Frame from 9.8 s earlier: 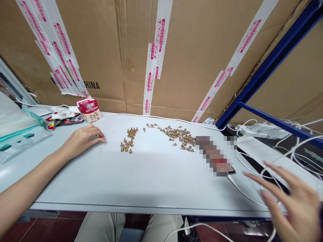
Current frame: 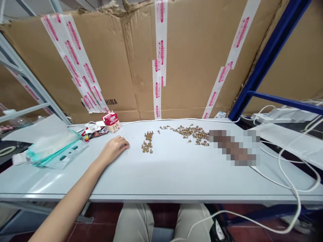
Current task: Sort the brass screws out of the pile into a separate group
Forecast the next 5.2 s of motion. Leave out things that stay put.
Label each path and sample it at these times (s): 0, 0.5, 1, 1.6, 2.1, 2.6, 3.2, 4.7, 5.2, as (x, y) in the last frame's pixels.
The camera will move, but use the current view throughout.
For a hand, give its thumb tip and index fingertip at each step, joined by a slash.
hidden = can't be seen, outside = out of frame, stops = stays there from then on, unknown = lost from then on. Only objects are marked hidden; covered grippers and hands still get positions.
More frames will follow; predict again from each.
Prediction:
left hand: (128, 145)/(127, 145) (129, 145)/(128, 145) (128, 145)/(127, 145) (128, 145)/(127, 145) (128, 145)/(128, 145) (128, 145)/(127, 145) (127, 145)/(127, 145) (146, 126)/(147, 125) (152, 130)/(153, 130)

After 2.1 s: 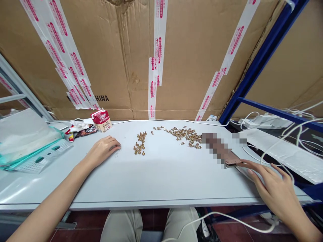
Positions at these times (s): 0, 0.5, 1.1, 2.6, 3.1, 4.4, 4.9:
small brass screw: hidden hidden hidden hidden (144, 148) (153, 137) (154, 136)
left hand: (120, 148)/(120, 148) (120, 148)/(119, 148) (119, 148)/(119, 148) (141, 128)/(141, 127) (147, 133)/(147, 132) (154, 138)/(154, 136) (154, 137)/(155, 135)
right hand: (247, 173)/(240, 162) (236, 167)/(231, 157) (231, 160)/(229, 152) (143, 155)/(146, 146) (146, 149)/(147, 148) (153, 138)/(153, 137) (155, 136)/(155, 140)

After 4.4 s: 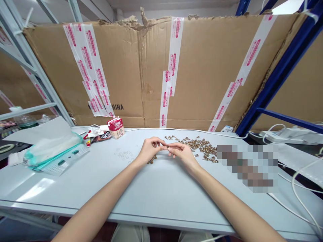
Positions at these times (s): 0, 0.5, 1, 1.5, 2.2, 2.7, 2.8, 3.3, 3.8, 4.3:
right hand: (167, 148)/(166, 147) (169, 146)/(168, 150) (171, 143)/(170, 155) (170, 145)/(170, 154) (170, 144)/(171, 153) (171, 143)/(171, 153) (171, 143)/(171, 152) (172, 144)/(173, 154) stops

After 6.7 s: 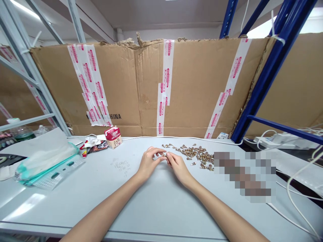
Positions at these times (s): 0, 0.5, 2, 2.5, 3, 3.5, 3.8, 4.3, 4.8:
left hand: (166, 156)/(166, 153) (166, 156)/(166, 155) (163, 155)/(161, 144) (132, 167)/(135, 159) (125, 175)/(129, 166) (129, 169)/(131, 167) (129, 170)/(131, 167) (131, 173)/(133, 168) (134, 167)/(135, 164)
right hand: (167, 153)/(169, 164) (166, 153)/(169, 163) (171, 150)/(176, 160) (194, 154)/(197, 159) (156, 169)/(156, 163) (146, 171)/(148, 170) (149, 171)/(149, 170) (149, 177)/(147, 177) (148, 175)/(147, 177)

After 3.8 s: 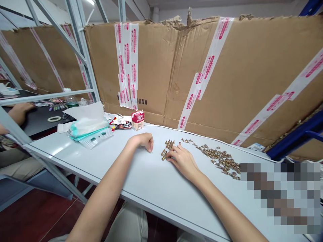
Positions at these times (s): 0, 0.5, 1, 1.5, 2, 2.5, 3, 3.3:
small brass screw: hidden (165, 163) (166, 162) (171, 155) (184, 142) (185, 141) stops
left hand: (149, 152)/(151, 151) (150, 155)/(153, 151) (154, 151)/(154, 149) (155, 149)/(155, 148) (184, 143)/(184, 142) (185, 141)/(184, 141) (186, 142)/(184, 142) (186, 143)/(186, 143)
right hand: (168, 159)/(168, 158) (168, 164)/(167, 164) (169, 162)/(167, 163) (174, 156)/(172, 156) (187, 144)/(183, 142) (189, 142)/(187, 142) (188, 142)/(188, 144) (188, 141)/(188, 146)

